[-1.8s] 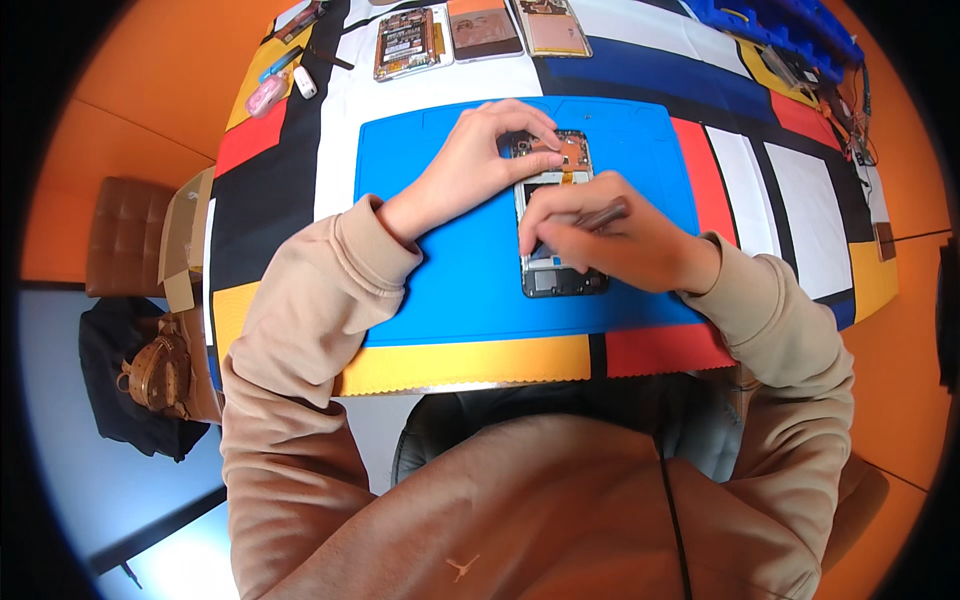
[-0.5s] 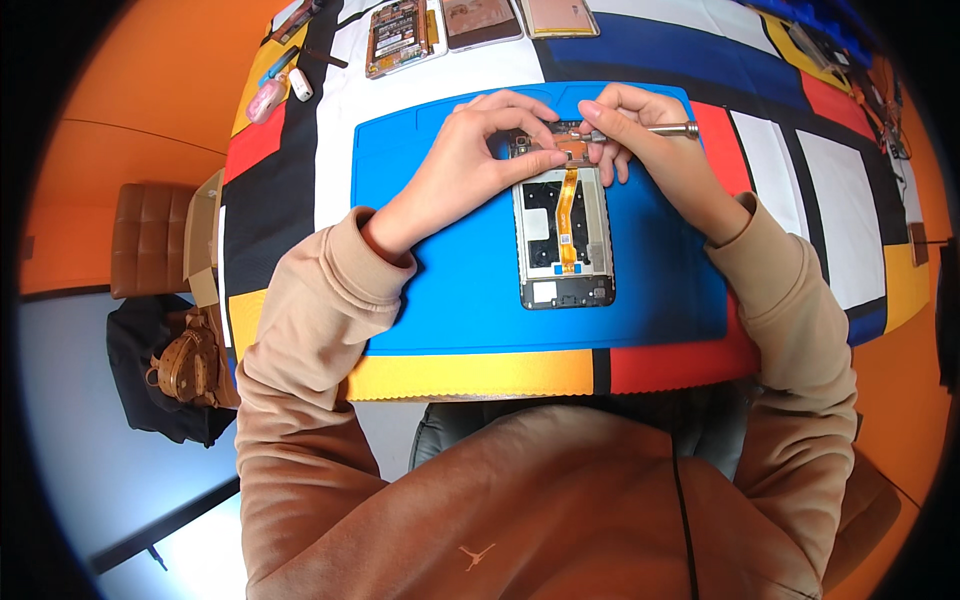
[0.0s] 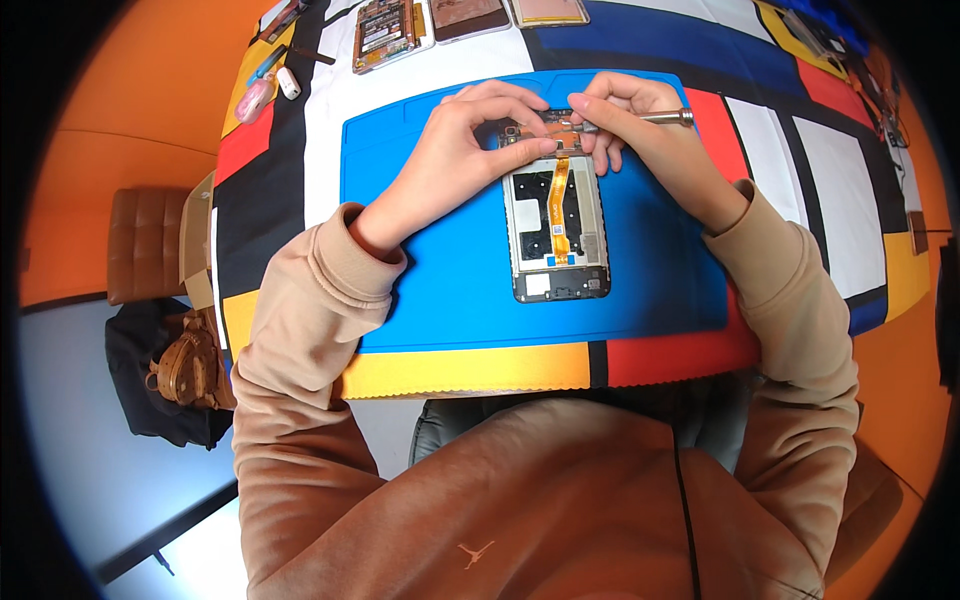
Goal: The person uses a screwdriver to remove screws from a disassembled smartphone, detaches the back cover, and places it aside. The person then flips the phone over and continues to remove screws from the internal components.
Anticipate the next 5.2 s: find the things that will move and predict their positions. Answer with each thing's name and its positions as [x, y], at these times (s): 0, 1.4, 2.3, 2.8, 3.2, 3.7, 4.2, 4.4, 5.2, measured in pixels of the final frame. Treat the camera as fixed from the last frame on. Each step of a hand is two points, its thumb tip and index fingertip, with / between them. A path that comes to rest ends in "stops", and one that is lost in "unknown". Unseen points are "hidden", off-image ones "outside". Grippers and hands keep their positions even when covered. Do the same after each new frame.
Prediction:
slim metal precision screwdriver: [639, 120] [674, 251] [632, 247] hidden hidden hidden hidden hidden [694, 38]
left hand: [548, 152]/[541, 137] [551, 145]/[547, 121] [571, 132]/[565, 139] [654, 193]/[596, 198] [675, 196]/[618, 195] [663, 191]/[636, 176] [663, 187]/[627, 174] [699, 208]/[619, 203] [485, 96]/[477, 135]
right hand: [578, 102]/[579, 126] [614, 220]/[631, 261] [567, 263]/[581, 251] [580, 274]/[573, 237] [608, 266]/[603, 234] [607, 271]/[601, 228] [600, 255]/[606, 225] [597, 260]/[604, 232] [660, 30]/[649, 27]

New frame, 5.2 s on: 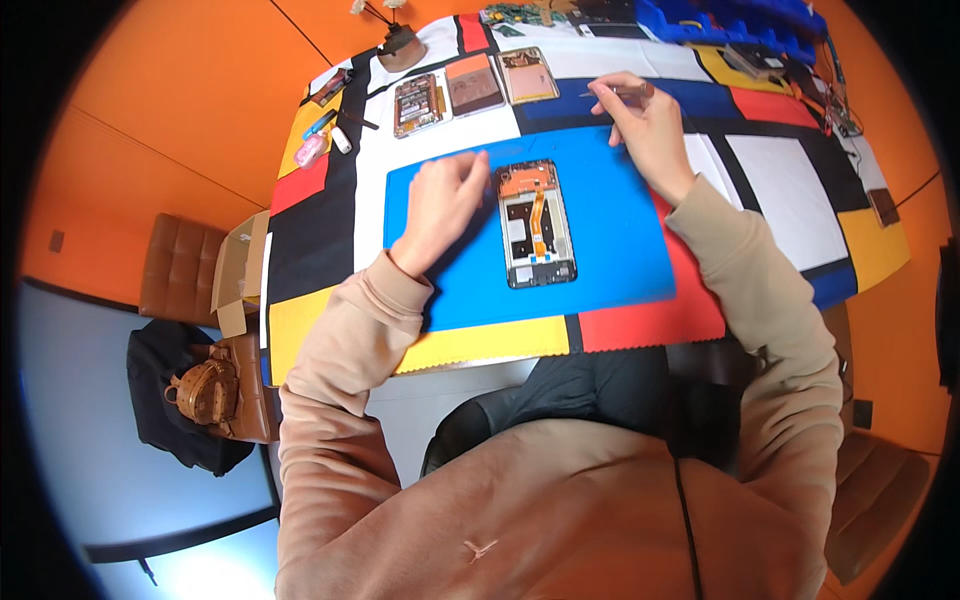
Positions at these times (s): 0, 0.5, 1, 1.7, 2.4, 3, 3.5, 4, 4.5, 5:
slim metal precision screwdriver: [619, 93] [613, 126] [610, 117] [601, 124] [569, 154] [566, 158] [563, 160] [584, 142] stops
left hand: [486, 153]/[482, 182] [495, 177]/[487, 194] [493, 180]/[488, 193] unknown
right hand: [594, 93]/[591, 92] [594, 113]/[580, 112] [601, 107]/[583, 123] [591, 116]/[578, 132] [571, 138]/[550, 162] unknown

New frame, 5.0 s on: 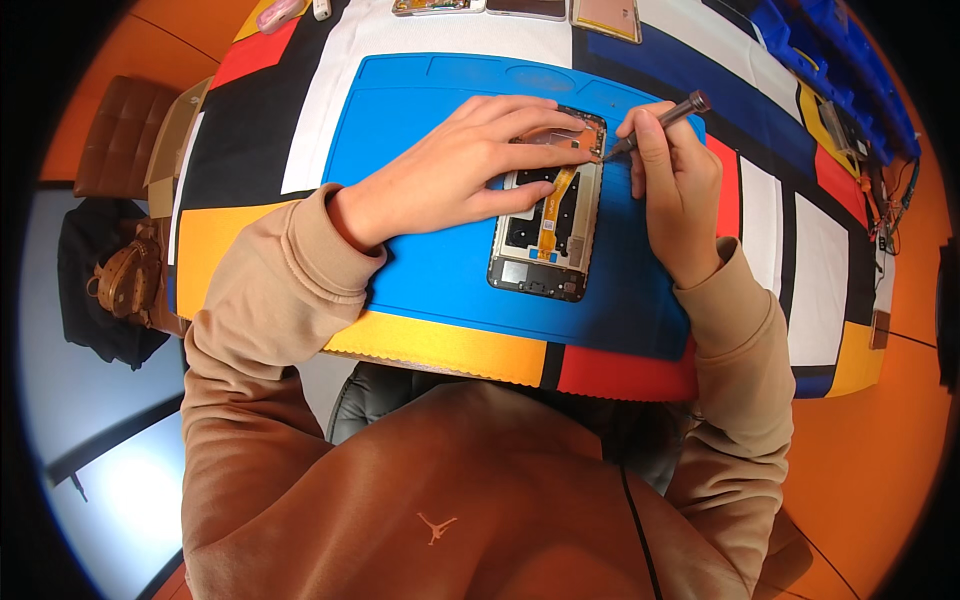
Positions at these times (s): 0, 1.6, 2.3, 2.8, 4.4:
slim metal precision screwdriver: [655, 127] [620, 133] [633, 130] [629, 125] [650, 115]
right hand: [635, 119]/[624, 128] [638, 132]/[627, 114] [649, 129]/[646, 95] [623, 142]/[631, 112] [647, 102]/[686, 118]

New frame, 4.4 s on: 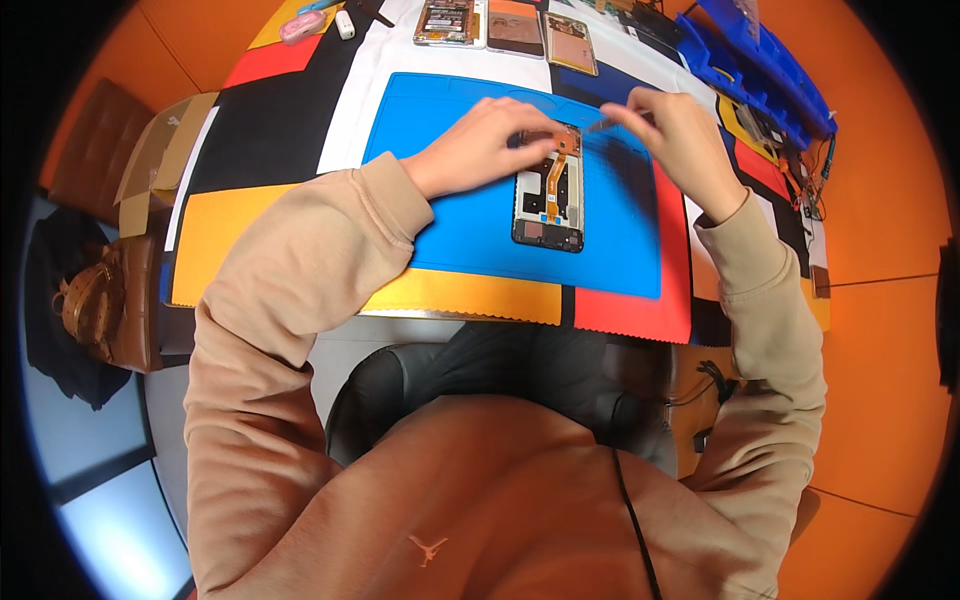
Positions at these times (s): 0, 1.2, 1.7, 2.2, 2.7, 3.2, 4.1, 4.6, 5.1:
slim metal precision screwdriver: [612, 122] [483, 96] [482, 101] [495, 102] [499, 96] [511, 97] [623, 97] [620, 100] [606, 102]
left hand: [549, 149]/[562, 132] [493, 64]/[494, 94] [492, 68]/[493, 95] [508, 66]/[502, 96] [509, 57]/[511, 86] [504, 81]/[522, 95] [535, 83]/[528, 110] [541, 86]/[530, 115] [544, 137]/[547, 126]

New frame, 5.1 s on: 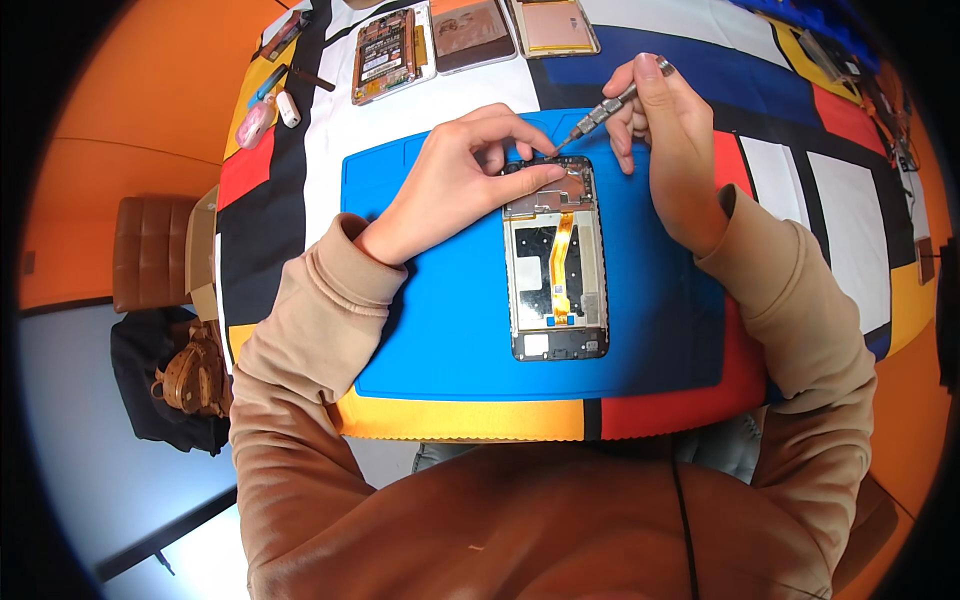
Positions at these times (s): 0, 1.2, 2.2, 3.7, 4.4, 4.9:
slim metal precision screwdriver: [610, 106] [605, 112] [606, 101] [565, 107] stops
left hand: [546, 176]/[548, 156] [545, 173]/[542, 165] [513, 120]/[540, 129] [526, 159]/[545, 147] [521, 178]/[546, 163] [466, 160]/[485, 163]
right hand: [648, 59]/[608, 93] [632, 73]/[593, 100] [590, 87]/[580, 113] [546, 131]/[558, 126] [538, 87]/[523, 49] [552, 102]/[553, 69]

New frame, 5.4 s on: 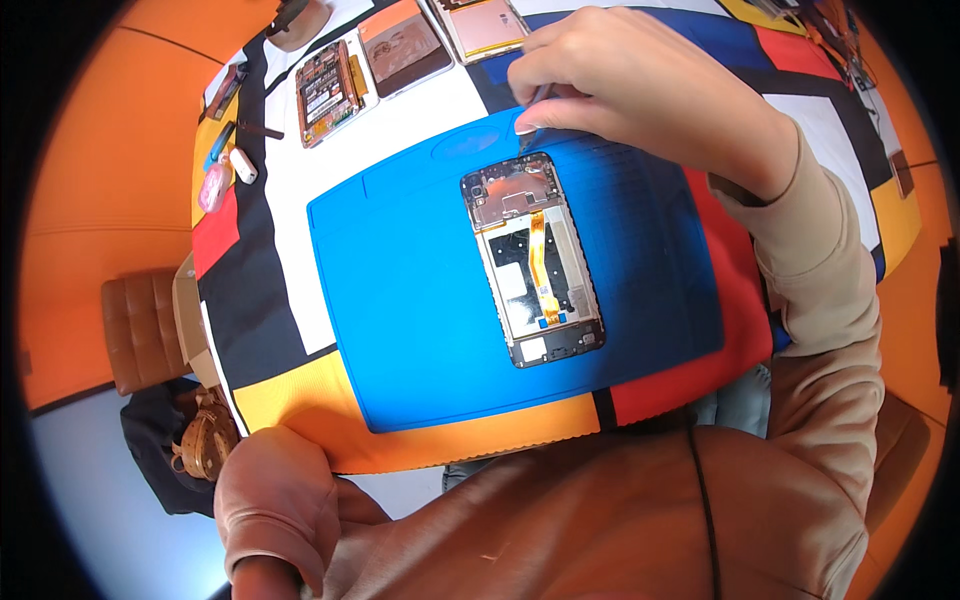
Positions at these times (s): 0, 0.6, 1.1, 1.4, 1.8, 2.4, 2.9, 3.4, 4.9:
slim metal precision screwdriver: [537, 102] [505, 135] [508, 146] [508, 147] [517, 147] [512, 118] [582, 64] [564, 64] [543, 94]
right hand: [548, 120]/[556, 93] [513, 124]/[482, 114] [520, 106]/[517, 90] [470, 108]/[499, 128] [513, 130]/[512, 95] [521, 121]/[505, 87] [558, 42]/[562, 86] [556, 44]/[533, 74] [534, 85]/[509, 100]

